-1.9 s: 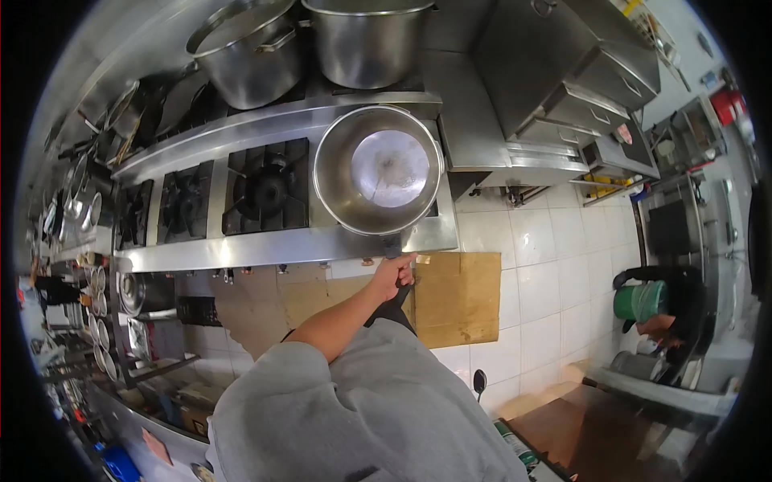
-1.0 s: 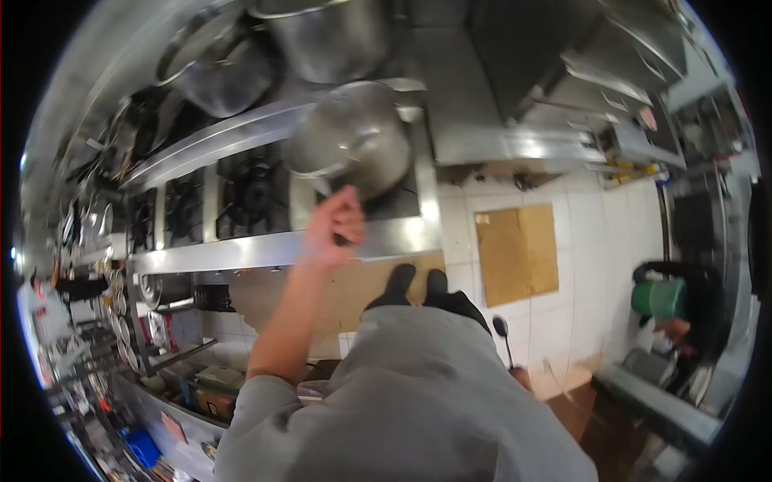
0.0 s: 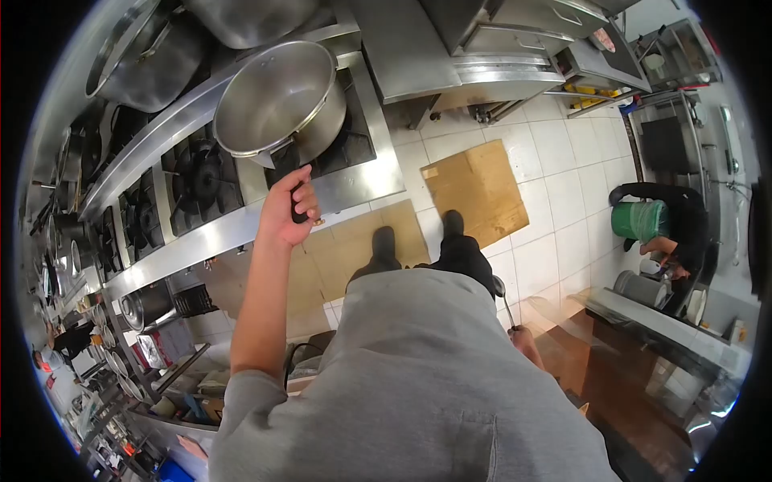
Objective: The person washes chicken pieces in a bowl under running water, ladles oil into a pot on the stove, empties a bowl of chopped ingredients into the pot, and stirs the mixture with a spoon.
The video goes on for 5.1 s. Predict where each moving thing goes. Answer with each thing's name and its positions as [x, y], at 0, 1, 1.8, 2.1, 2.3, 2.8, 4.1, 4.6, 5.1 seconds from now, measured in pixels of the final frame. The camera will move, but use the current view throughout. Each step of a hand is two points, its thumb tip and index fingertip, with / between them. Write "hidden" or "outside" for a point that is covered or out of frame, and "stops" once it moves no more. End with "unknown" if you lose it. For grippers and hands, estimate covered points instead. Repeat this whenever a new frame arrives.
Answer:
long metal spoon: [507, 307] [507, 318] [512, 294] [513, 264] [519, 229] [511, 211] [510, 231] [501, 208] [504, 197]
left hand: [306, 169]/[302, 179] [314, 178]/[312, 188] [318, 188]/[314, 198] [323, 191]/[309, 192] [319, 198]/[306, 197] [297, 206]/[285, 205] [327, 256]/[327, 259] [325, 285]/[330, 292] [303, 208]/[276, 205]
right hand: [511, 330]/[511, 331] [510, 344]/[508, 347] [516, 320]/[515, 322] [522, 288]/[521, 290] [529, 251]/[528, 253] [520, 233]/[520, 236] [514, 254]/[509, 258] [511, 227]/[509, 232] [513, 217]/[513, 222]

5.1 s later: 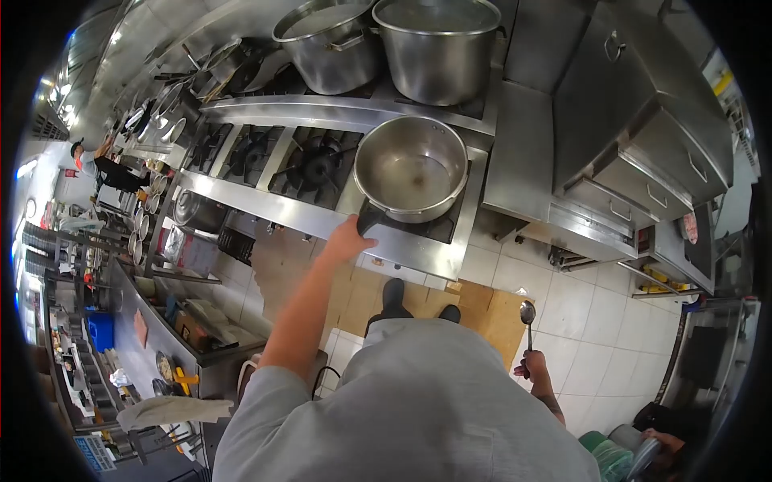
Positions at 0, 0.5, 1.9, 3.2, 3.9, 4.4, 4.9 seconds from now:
steel pot with black handle: [411, 170] [411, 170] [431, 194] [412, 168] stops
long metal spoon: [530, 333] [498, 358] [492, 352] [497, 381] [520, 336] [516, 330] [513, 360]
left hand: [377, 242]/[360, 227] [361, 224]/[358, 236] [388, 266]/[386, 265] [393, 237]/[388, 242] [350, 358]/[344, 364] [366, 318]/[362, 320] [365, 327]/[365, 323]
right hand: [526, 353]/[523, 357] [493, 379]/[491, 384] [485, 378]/[484, 382] [485, 401]/[481, 399] [517, 355]/[515, 360] [516, 351]/[513, 355] [507, 379]/[505, 384]

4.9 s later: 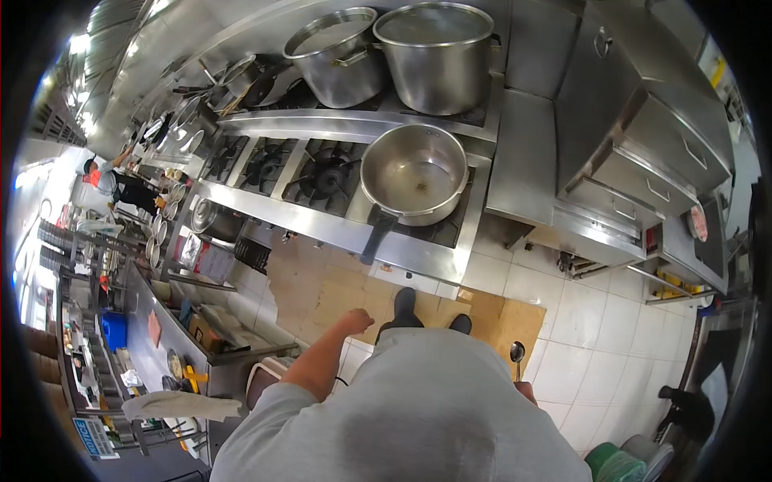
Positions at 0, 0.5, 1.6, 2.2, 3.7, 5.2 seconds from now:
long metal spoon: [519, 365] [521, 329] [480, 335] [461, 357] hidden [466, 362]
left hand: [371, 328]/[371, 325] [373, 336]/[373, 333] [345, 342]/[351, 341] [298, 314]/[301, 303] [287, 348]/[291, 352] [311, 338]/[310, 340]
right hand: [513, 384]/[510, 389] [521, 349]/[519, 355] [481, 355]/[481, 361] [461, 375]/[463, 381] [377, 297]/[379, 301] [463, 377]/[463, 379]

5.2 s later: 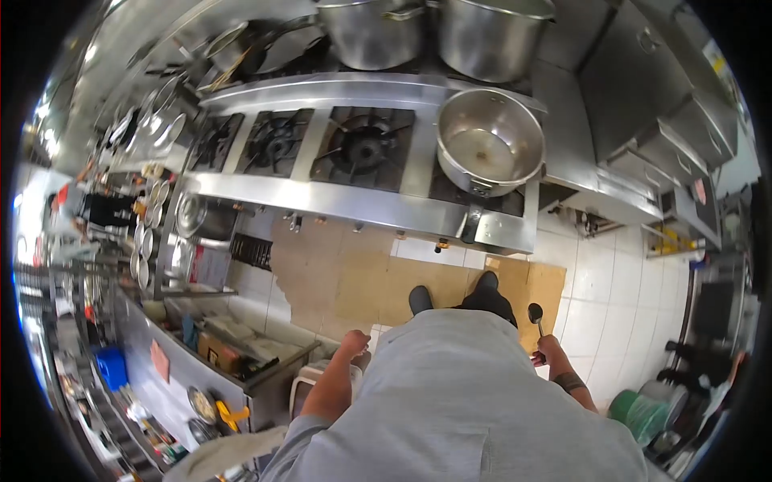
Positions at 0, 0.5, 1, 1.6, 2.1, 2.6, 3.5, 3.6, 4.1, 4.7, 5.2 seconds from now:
long metal spoon: [539, 328] [542, 352] [564, 302] [559, 300] [557, 282] [558, 285] [558, 290] [559, 290] [561, 279] [564, 291] [567, 275]
left hand: [372, 337]/[369, 340] [485, 206]/[483, 211] [490, 217]/[483, 216] [373, 288]/[368, 289] [425, 261]/[422, 265] [401, 290]/[400, 287] [421, 272]/[420, 275] [417, 275]/[416, 277] [409, 280]/[409, 274] unknown
right hand: [541, 342]/[538, 345] [543, 362]/[538, 365] [563, 319]/[557, 319] [558, 313]/[552, 317] [557, 300]/[553, 303] [557, 303]/[553, 306] [554, 310]/[550, 314] [556, 308]/[551, 313] [559, 300]/[555, 306] [562, 312]/[557, 316] [566, 296]/[561, 301]

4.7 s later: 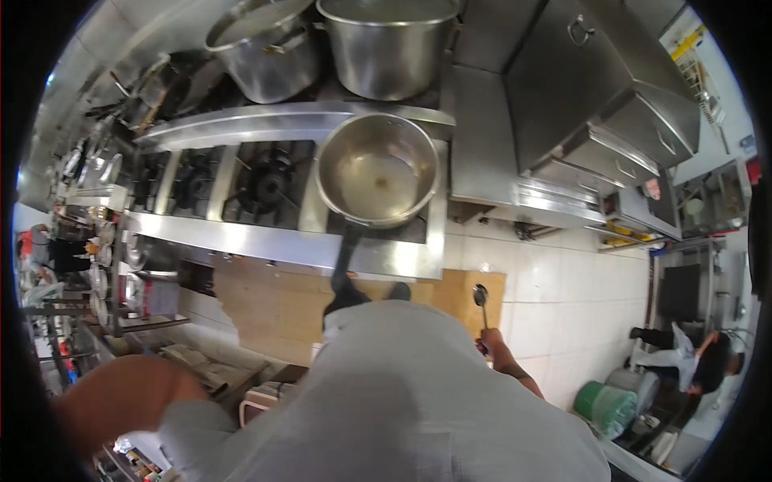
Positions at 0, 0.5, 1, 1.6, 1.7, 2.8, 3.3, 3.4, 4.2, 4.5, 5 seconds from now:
long metal spoon: [484, 311] [484, 298] [482, 306] [486, 305] [486, 308] [483, 301] [472, 322] [473, 322] [423, 333] [407, 355] [395, 372]
right hand: [483, 333]/[479, 337] [483, 319]/[479, 324] [479, 328]/[476, 333] [483, 326]/[477, 331] [484, 328]/[479, 333] [483, 323]/[479, 327] [478, 340]/[476, 341] [477, 340]/[476, 342] [426, 349]/[424, 356] [407, 375]/[401, 383] [393, 388]/[388, 397]

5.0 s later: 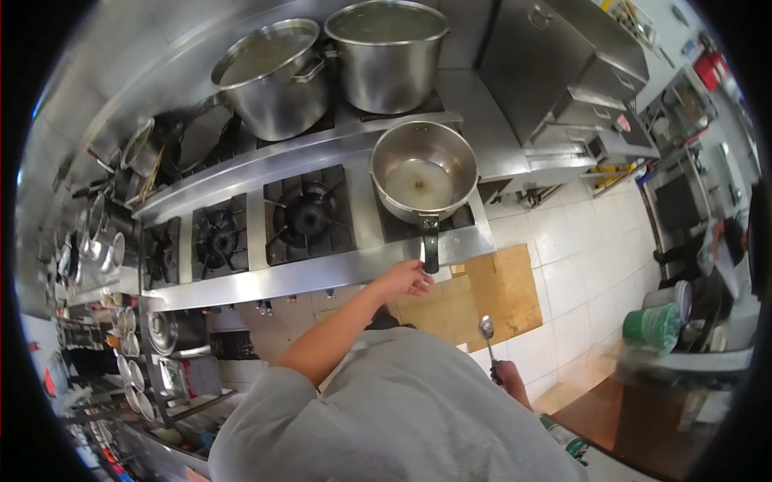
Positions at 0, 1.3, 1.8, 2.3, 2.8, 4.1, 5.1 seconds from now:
steel pot with black handle: [423, 172] [429, 173] [430, 170] [391, 200] [264, 216] [185, 211] [186, 213]
long metal spoon: [490, 345] [485, 386] [484, 396] [474, 401] [430, 243] [179, 162] [166, 196]
left hand: [426, 274]/[430, 273] [457, 234]/[457, 239] [460, 225]/[458, 232] [385, 275]/[381, 279] [232, 299]/[230, 294] [164, 263]/[165, 264] [179, 262]/[177, 267]
right hand: [494, 360]/[492, 370] [486, 401]/[481, 410] [481, 410]/[472, 417] [472, 415]/[468, 423] [426, 301]/[430, 303] [188, 165]/[193, 162] [180, 208]/[184, 199]

